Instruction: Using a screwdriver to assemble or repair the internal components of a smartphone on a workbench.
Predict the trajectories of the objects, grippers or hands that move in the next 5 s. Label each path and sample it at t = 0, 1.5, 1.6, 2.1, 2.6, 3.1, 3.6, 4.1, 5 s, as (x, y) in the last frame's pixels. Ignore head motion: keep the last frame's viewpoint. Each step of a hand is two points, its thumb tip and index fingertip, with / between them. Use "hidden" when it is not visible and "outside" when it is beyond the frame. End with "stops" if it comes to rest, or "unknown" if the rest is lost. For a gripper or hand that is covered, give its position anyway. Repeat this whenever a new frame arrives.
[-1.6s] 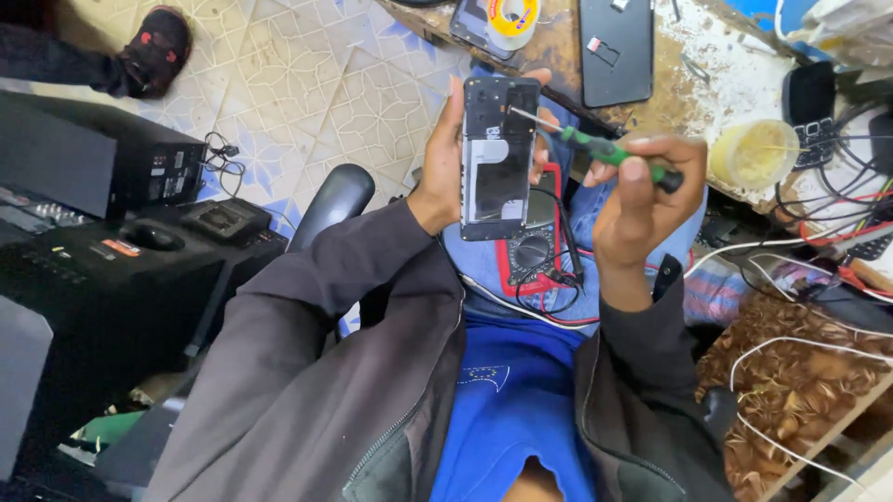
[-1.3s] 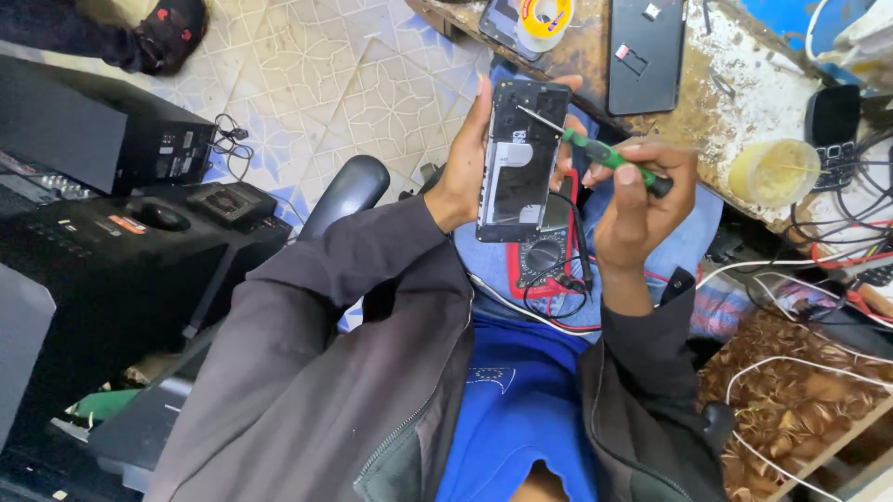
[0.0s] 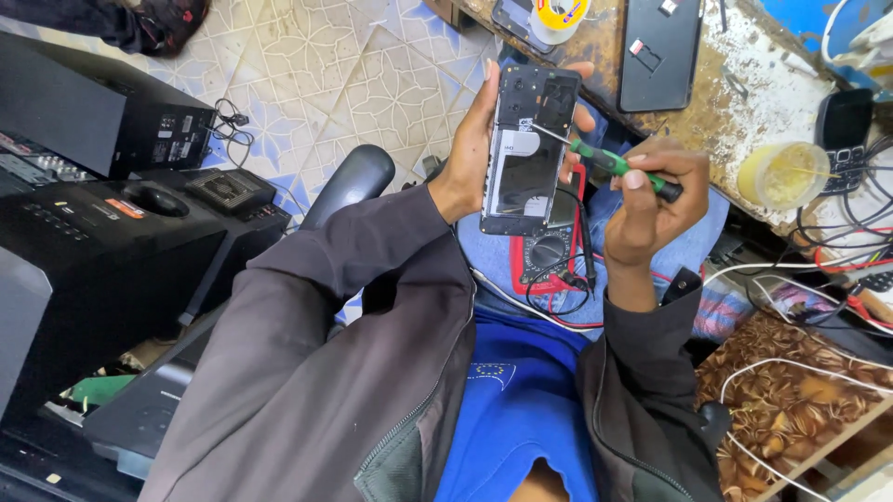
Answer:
green and black screwdriver: (607, 160) (580, 179) (581, 178) (613, 158) (604, 160) (615, 159) (613, 159) (725, 114) (731, 80)
left hand: (493, 64)/(590, 71) (521, 78)/(598, 71) (522, 73)/(597, 68) (530, 73)/(600, 69) (515, 69)/(586, 62) (520, 75)/(590, 65) (518, 81)/(590, 73) (505, 64)/(586, 66) (516, 63)/(597, 72)
right hand: (636, 166)/(637, 170) (595, 206)/(597, 189) (591, 202)/(597, 188) (634, 151)/(660, 172) (613, 168)/(641, 160) (615, 176)/(660, 142) (618, 161)/(650, 173) (743, 127)/(764, 130) (763, 87)/(749, 88)

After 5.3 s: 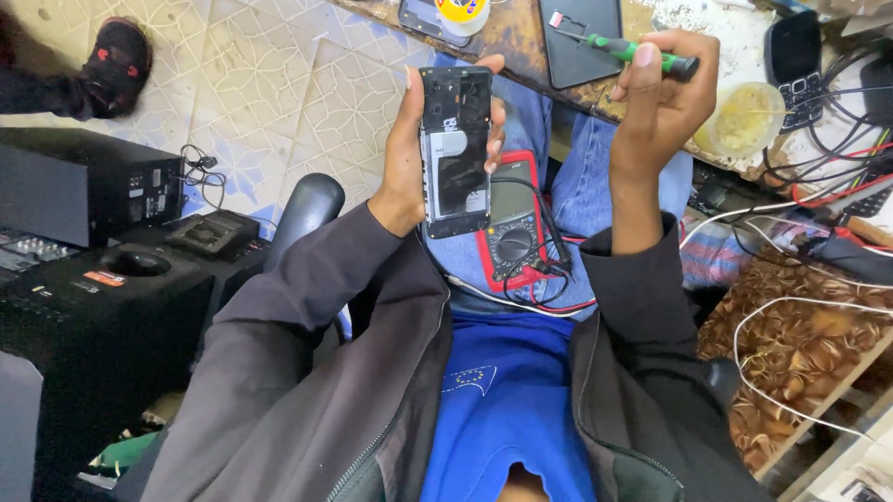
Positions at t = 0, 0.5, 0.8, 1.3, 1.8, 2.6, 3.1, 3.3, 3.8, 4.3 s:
green and black screwdriver: (622, 50) (636, 81) (591, 104) (590, 106) (587, 112) (586, 113) (576, 150) (564, 150) (526, 148) (521, 148)
right hand: (651, 49)/(646, 52) (679, 78)/(668, 82) (632, 103)/(627, 103) (627, 109)/(625, 103) (618, 115)/(615, 108) (620, 122)/(617, 112) (607, 163)/(627, 150) (596, 167)/(616, 154) (557, 166)/(574, 151) (547, 164)/(564, 148)

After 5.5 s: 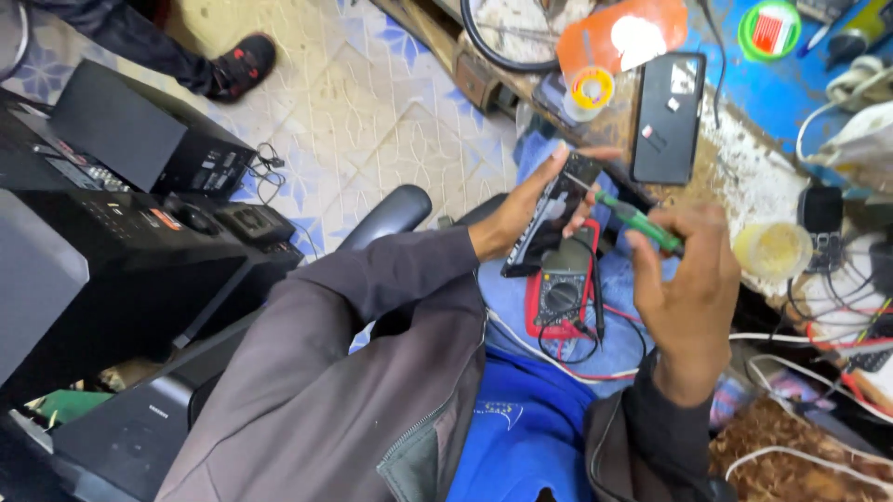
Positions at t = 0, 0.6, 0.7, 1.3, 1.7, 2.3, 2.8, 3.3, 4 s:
green and black screwdriver: (632, 216) (629, 215) (634, 214) (633, 211) (628, 208) (638, 211) (705, 167) (696, 166) (705, 176)
left hand: (563, 148)/(617, 153) (565, 150)/(618, 156) (566, 152)/(621, 157) (566, 151)/(618, 156) (559, 154)/(609, 156) (559, 157)/(612, 160) (538, 131)/(605, 149) stops
right hand: (635, 230)/(660, 223) (629, 238)/(662, 216) (645, 225)/(668, 226) (647, 222)/(665, 217) (639, 222)/(663, 227) (645, 213)/(658, 217) (712, 171)/(714, 173) (704, 171)/(703, 175) (723, 183)/(723, 187)

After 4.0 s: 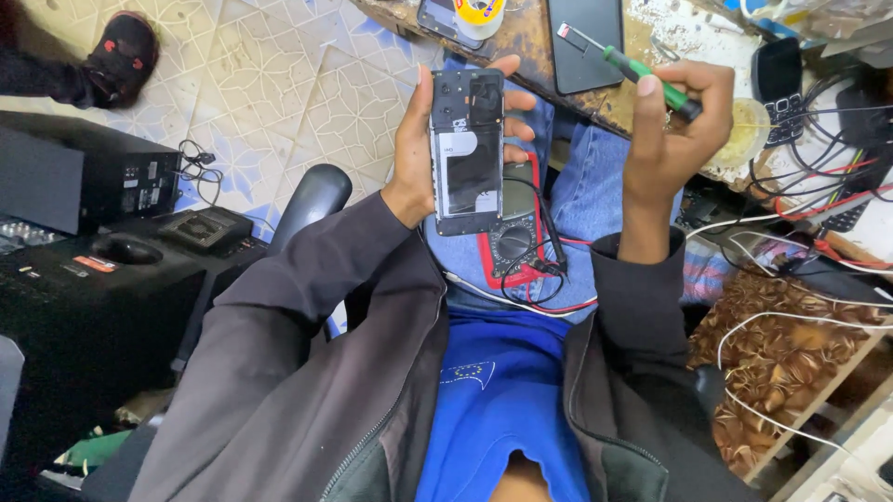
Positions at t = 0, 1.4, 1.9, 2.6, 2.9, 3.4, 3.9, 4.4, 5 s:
green and black screwdriver: (635, 71) (596, 117) (597, 120) (601, 124) (602, 125) (601, 124) (605, 131) stops
left hand: (420, 70)/(518, 63) (412, 77)/(526, 60) (418, 79)/(528, 64) (420, 82)/(530, 66) (420, 85)/(532, 69) (424, 90)/(531, 65) (409, 73)/(521, 57) stops
right hand: (656, 76)/(659, 79) (621, 135)/(632, 131) (622, 137)/(632, 133) (626, 138)/(635, 137) (626, 138)/(636, 135) (624, 138)/(635, 135) (632, 145)/(641, 144) (629, 150)/(640, 148) (635, 157)/(650, 154)

